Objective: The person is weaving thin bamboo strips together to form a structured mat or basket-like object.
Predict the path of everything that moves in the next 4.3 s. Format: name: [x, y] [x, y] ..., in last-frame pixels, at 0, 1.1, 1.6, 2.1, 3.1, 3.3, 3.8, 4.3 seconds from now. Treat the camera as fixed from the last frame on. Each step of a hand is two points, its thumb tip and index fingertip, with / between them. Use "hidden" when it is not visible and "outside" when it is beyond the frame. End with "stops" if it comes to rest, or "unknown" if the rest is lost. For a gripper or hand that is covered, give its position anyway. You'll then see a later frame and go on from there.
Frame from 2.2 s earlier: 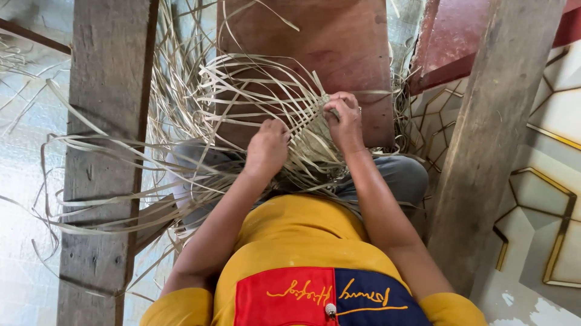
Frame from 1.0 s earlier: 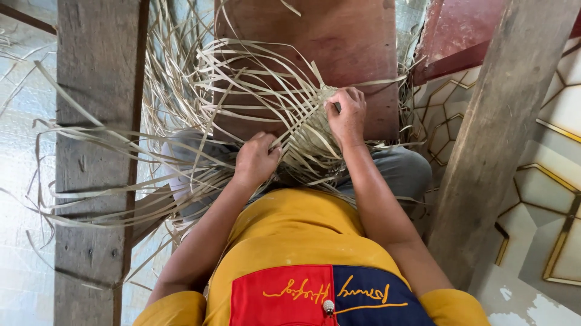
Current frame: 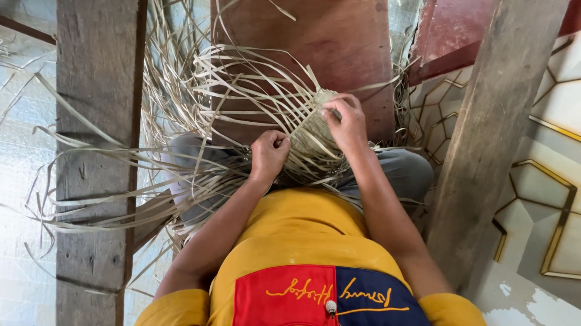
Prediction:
partly woven bamboo basket with loose strips: [315, 133] [314, 133] [316, 133] [316, 134] [317, 135] [317, 136] [315, 139] [327, 132]
left hand: [285, 140]/[287, 142] [284, 146]/[285, 147] [285, 148]/[284, 151] [286, 149]/[285, 153] [291, 144]/[294, 146] [290, 143]/[293, 149] [290, 142]/[291, 146] [297, 145]/[294, 148]
right hand: [323, 113]/[327, 109] [322, 120]/[330, 110] [322, 116]/[332, 109] [320, 114]/[333, 109] [319, 114]/[332, 109] [320, 113]/[333, 110] [309, 118]/[316, 116] [286, 135]/[292, 135]

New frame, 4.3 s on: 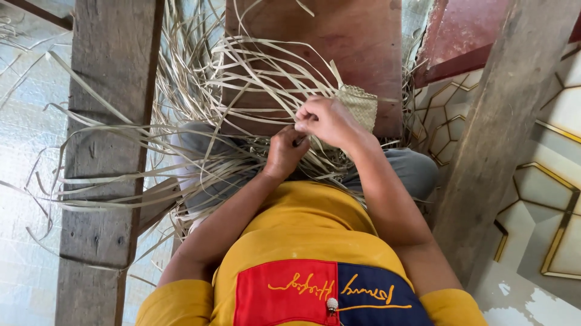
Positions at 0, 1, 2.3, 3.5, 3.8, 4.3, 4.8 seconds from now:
partly woven bamboo basket with loose strips: [338, 125] [339, 121] [344, 119] [334, 116] [338, 109] [336, 114] [334, 115]
left hand: [306, 137]/[303, 140] [309, 134]/[311, 134] [313, 133]/[312, 129] [311, 123]/[309, 125] [312, 118]/[309, 118] [308, 113]/[311, 116] [308, 122]/[305, 131]
right hand: [297, 125]/[303, 125] [330, 150]/[334, 145] [320, 130]/[328, 134] [293, 105]/[301, 102] [297, 90]/[299, 92] [331, 124]/[332, 120] [317, 124]/[329, 135]

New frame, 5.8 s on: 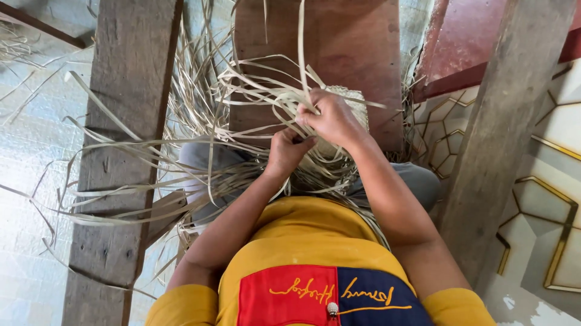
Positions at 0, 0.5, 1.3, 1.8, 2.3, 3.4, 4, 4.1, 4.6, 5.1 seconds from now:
partly woven bamboo basket with loose strips: [333, 129] [340, 134] [342, 142] [339, 130] [344, 133] [346, 142] [348, 136] [347, 136] [345, 141] [347, 141]
left hand: [311, 138]/[303, 146] [319, 134]/[318, 140] [334, 137]/[330, 132] [324, 134]/[325, 129] [326, 134]/[328, 131] [334, 136]/[329, 142] [334, 129]/[333, 130] [331, 131]/[330, 134] [329, 134]/[332, 129] [337, 127]/[336, 130]
right hand: [298, 122]/[303, 117] [333, 150]/[336, 141] [323, 123]/[333, 118] [335, 138]/[347, 145] [334, 149]/[348, 145] [320, 130]/[331, 121] [352, 138]/[359, 134] [342, 144]/[353, 141] [331, 124]/[333, 119] [327, 126]/[339, 112]

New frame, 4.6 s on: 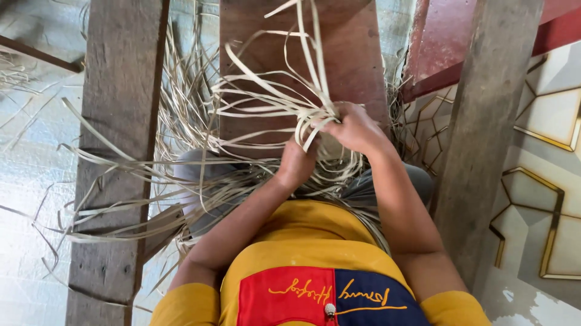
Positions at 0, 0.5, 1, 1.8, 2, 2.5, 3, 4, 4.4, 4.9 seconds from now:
partly woven bamboo basket with loose strips: [330, 145] [333, 145] [331, 141] [331, 142] [335, 142] [331, 137] [331, 127] [329, 132] [334, 134] [338, 136]
left hand: [315, 139]/[318, 134] [322, 132]/[321, 135] [317, 132]/[320, 126] [319, 131]/[316, 127] [323, 138]/[318, 129] [324, 125]/[317, 124] [322, 120]/[314, 123] [320, 106]/[313, 107] outside [286, 131]/[295, 121]
right hand: [314, 129]/[316, 125] [311, 132]/[323, 118] [326, 143]/[336, 137] [329, 127]/[336, 132] [328, 125]/[328, 124] [317, 112]/[327, 107] [326, 103]/[334, 106] [348, 138]/[345, 140] [356, 156]/[351, 147] [374, 154]/[376, 141]

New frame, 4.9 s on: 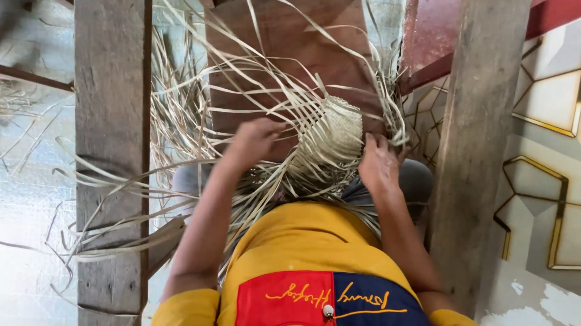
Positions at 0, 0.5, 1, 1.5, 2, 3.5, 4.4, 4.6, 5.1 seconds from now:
partly woven bamboo basket with loose strips: [330, 136] [336, 141] [327, 145] [325, 143] [325, 148] [332, 145] [321, 147] stops
left hand: [276, 135]/[285, 124] [297, 146]/[298, 149] [291, 160]/[290, 161] [263, 199]/[263, 204] [275, 133]/[274, 139] [317, 143]/[320, 123] [303, 137]/[304, 134] [262, 129]/[267, 132] [160, 78]/[171, 69]
right hand: [369, 150]/[370, 136] [361, 141]/[367, 144] [330, 143]/[321, 130] [326, 142]/[318, 132] [327, 124]/[321, 122] [316, 125]/[321, 120] [311, 132]/[311, 128] [309, 134]/[311, 132] [310, 132]/[313, 134]

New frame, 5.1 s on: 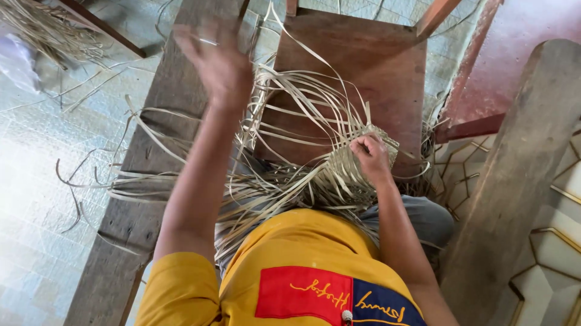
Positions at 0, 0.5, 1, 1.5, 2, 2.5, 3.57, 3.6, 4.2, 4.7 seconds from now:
left hand: [246, 58]/[258, 53] [334, 144]/[338, 143] [191, 87]/[200, 95] [194, 46]/[206, 49] [344, 150]/[345, 145] [331, 154]/[326, 153] [334, 153]/[329, 152] [333, 155]/[327, 153] [331, 153]/[329, 155] [335, 155]/[337, 156]
right hand: [352, 145]/[353, 148] [351, 147]/[353, 147] [351, 147]/[350, 150] [363, 152]/[361, 147] [371, 146]/[368, 140] [366, 143]/[374, 143] [366, 139]/[376, 143] stops

